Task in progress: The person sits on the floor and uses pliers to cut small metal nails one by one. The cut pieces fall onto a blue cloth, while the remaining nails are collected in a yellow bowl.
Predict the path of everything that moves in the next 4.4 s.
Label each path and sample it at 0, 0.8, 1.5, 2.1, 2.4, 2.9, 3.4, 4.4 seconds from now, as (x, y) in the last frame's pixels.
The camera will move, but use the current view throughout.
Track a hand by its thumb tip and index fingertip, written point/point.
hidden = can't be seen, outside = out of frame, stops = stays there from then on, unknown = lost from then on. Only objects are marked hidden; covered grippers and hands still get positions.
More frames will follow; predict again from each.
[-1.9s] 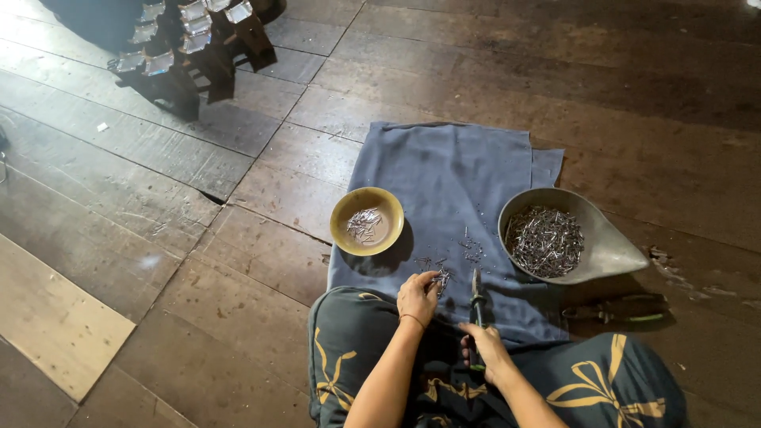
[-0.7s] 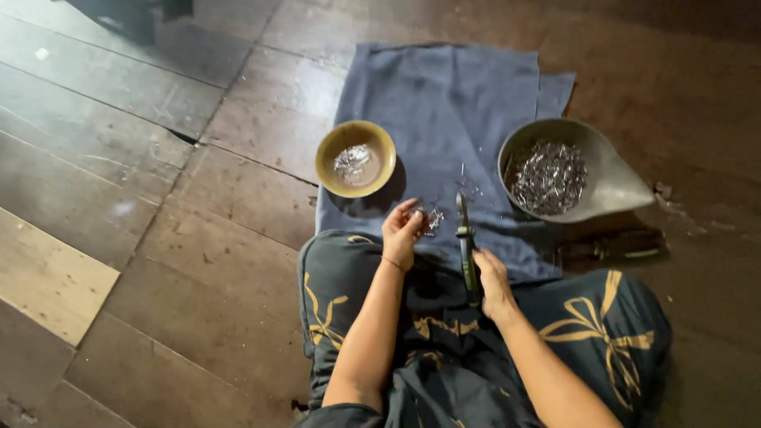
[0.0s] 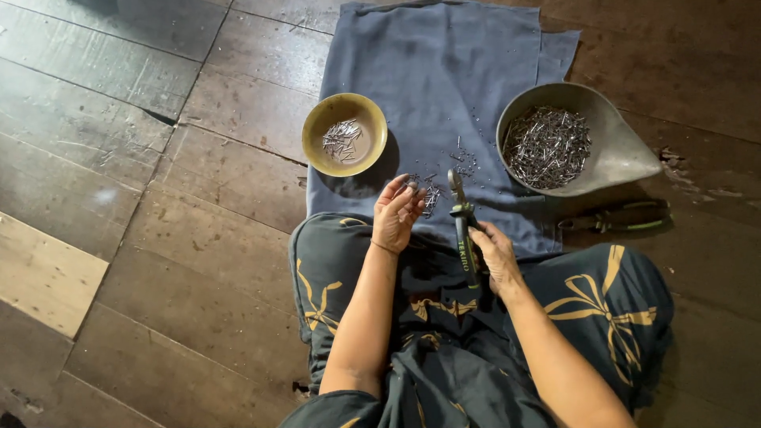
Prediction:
black and green cutting pliers: (463, 220) (454, 230) (454, 227) (451, 232) (454, 235) (452, 240) (460, 234) (468, 225)
small metal nail: (416, 187) (422, 188) (429, 196) (438, 197) (447, 200) (447, 205) hidden hidden
left hand: (411, 191)/(406, 177) (421, 192)/(413, 177) (430, 201)/(421, 180) (439, 199)/(436, 196) (445, 203)/(444, 200) (445, 206)/(445, 205) (374, 148)/(361, 143) (433, 205)/(431, 194)
right hand: (470, 228)/(468, 227) (462, 241)/(464, 233) (462, 225)/(456, 247) (473, 223)/(433, 239) (446, 237)/(433, 255) (434, 251)/(436, 265) (443, 248)/(449, 263) (454, 236)/(455, 259)

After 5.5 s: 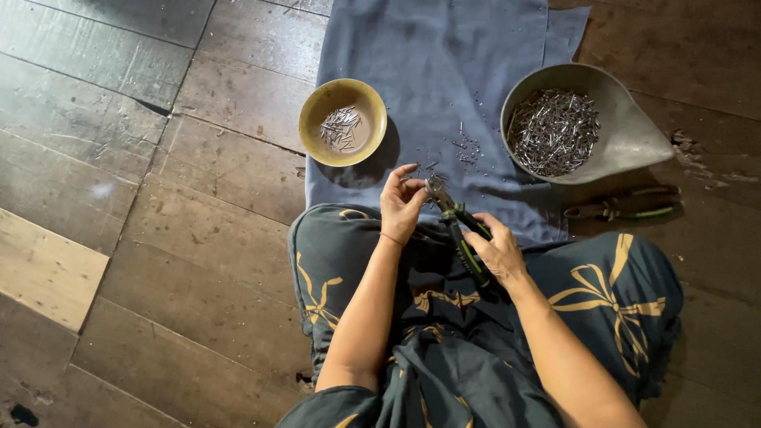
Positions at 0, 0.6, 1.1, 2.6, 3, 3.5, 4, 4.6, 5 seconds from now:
left hand: (430, 189)/(416, 165) (443, 191)/(437, 177) (440, 187)/(437, 184) (414, 171)/(418, 164) (424, 180)/(432, 167) (413, 191)/(410, 173) (419, 189)/(412, 165) (427, 193)/(421, 169) (435, 192)/(427, 172)
right hand: (459, 234)/(466, 223) (467, 217)/(442, 232) (471, 215)/(433, 232) (449, 239)/(450, 255) (453, 229)/(453, 238) (469, 229)/(460, 225) (453, 238)/(457, 225) (462, 221)/(459, 224) (472, 214)/(443, 226)

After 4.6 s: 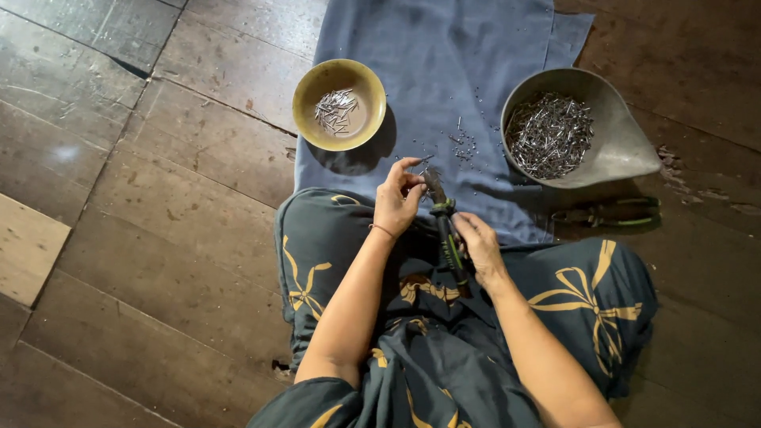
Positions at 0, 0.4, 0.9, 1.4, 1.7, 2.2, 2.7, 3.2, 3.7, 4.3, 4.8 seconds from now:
black and green cutting pliers: (445, 218) (456, 210) (444, 217) (447, 225) (450, 227) (448, 228) (447, 228) (472, 211) (467, 212) (465, 208) (458, 211)
small metal nail: (424, 180) (428, 179) (431, 180) (441, 185) (445, 190) (445, 191) (442, 191) hidden hidden hidden hidden
left hand: (422, 187)/(418, 161) (431, 185)/(424, 164) (432, 181)/(430, 176) (439, 187)/(438, 184) (444, 190)/(443, 189) (444, 190)/(443, 189) (441, 190)/(440, 189) (386, 148)/(376, 136) (423, 185)/(420, 186) (423, 177)/(421, 164) (428, 175)/(419, 158)
right hand: (456, 217)/(452, 220) (467, 211)/(436, 221) (473, 212)/(432, 227) (434, 233)/(427, 246) (430, 242)/(431, 252) (428, 245)/(430, 252) (429, 247)/(428, 249) (452, 229)/(454, 231) (446, 230)/(451, 234) (473, 220)/(457, 218) (462, 223)/(461, 216)

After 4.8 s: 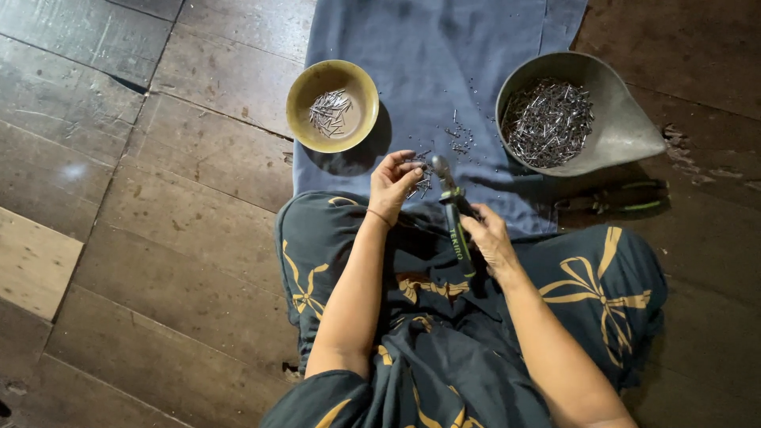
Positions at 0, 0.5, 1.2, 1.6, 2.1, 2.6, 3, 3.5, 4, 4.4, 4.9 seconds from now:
black and green cutting pliers: (454, 206) (453, 208) (447, 209) (449, 212) (449, 212) (448, 215) (449, 219) (448, 221) (471, 208) stops
small metal nail: (422, 166) (428, 173) (429, 171) (437, 174) (435, 174) (437, 175) (441, 179) (440, 178) hidden hidden hidden
left hand: (422, 171)/(413, 154) (432, 178)/(425, 155) (430, 173)/(429, 173) (438, 175)/(436, 176) (434, 176)/(435, 177) (438, 176)/(437, 177) (440, 179)/(440, 182) (440, 177)/(440, 182) (405, 167)/(406, 149) (417, 190)/(421, 185) (420, 180)/(420, 164)
right hand: (459, 217)/(458, 211) (464, 209)/(455, 214) (463, 209)/(435, 227) (464, 205)/(430, 220) (457, 221)/(433, 228) (469, 203)/(424, 223) (436, 226)/(430, 235) (434, 236)/(432, 243) (452, 219)/(452, 225) stops

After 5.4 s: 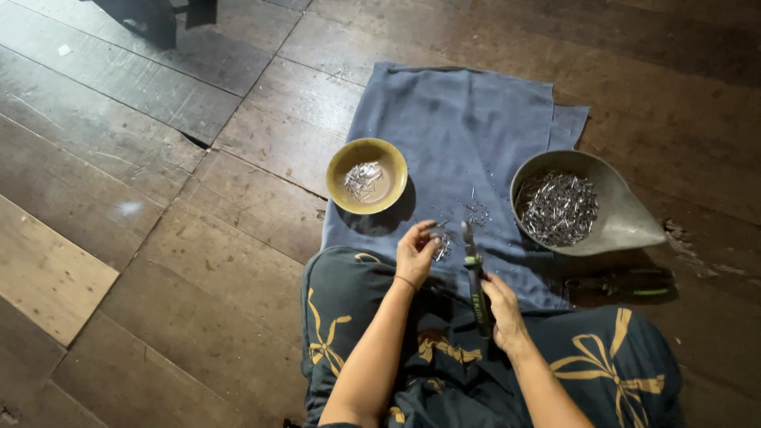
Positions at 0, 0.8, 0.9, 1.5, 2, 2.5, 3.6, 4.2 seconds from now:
black and green cutting pliers: (474, 270) (463, 274) (465, 273) (462, 272) (467, 281) (465, 286) (482, 277) (482, 275)
small metal nail: (435, 235) (445, 239) (446, 239) (452, 240) (462, 245) (461, 250) hidden hidden
left hand: (439, 240)/(436, 224) (447, 243)/(442, 221) (444, 241)/(439, 220) (452, 239)/(448, 234) (461, 247)/(459, 247) (461, 251)/(461, 252) (430, 252)/(435, 247) (439, 245)/(449, 237)
right hand: (480, 281)/(473, 281) (470, 270)/(462, 276) (469, 276)/(460, 283) (477, 274)/(448, 289) (455, 281)/(455, 302) (447, 300)/(448, 313) (463, 286)/(465, 294) (463, 286)/(463, 293)

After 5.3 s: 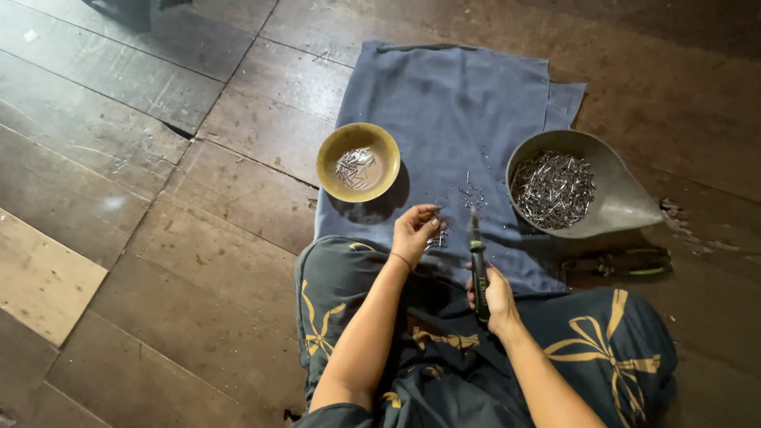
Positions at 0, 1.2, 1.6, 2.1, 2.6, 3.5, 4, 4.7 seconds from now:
black and green cutting pliers: (478, 256) (462, 257) (463, 259) (467, 268) (462, 272) (481, 260) stops
small metal nail: (439, 219) (444, 222) (453, 225) (462, 232) (458, 237) hidden hidden hidden
left hand: (440, 221)/(440, 208) (443, 228)/(443, 209) (454, 225)/(451, 224) (461, 233)/(460, 235) (457, 236)/(456, 235) (440, 233)/(444, 228) (442, 236)/(441, 234) (443, 230)/(447, 218)
right hand: (482, 264)/(468, 270) (471, 260)/(457, 268) (479, 258)/(450, 273) (454, 269)/(442, 282) (441, 289)/(440, 292) (461, 274)/(461, 279) (457, 280)/(459, 293) (490, 270)/(469, 288)

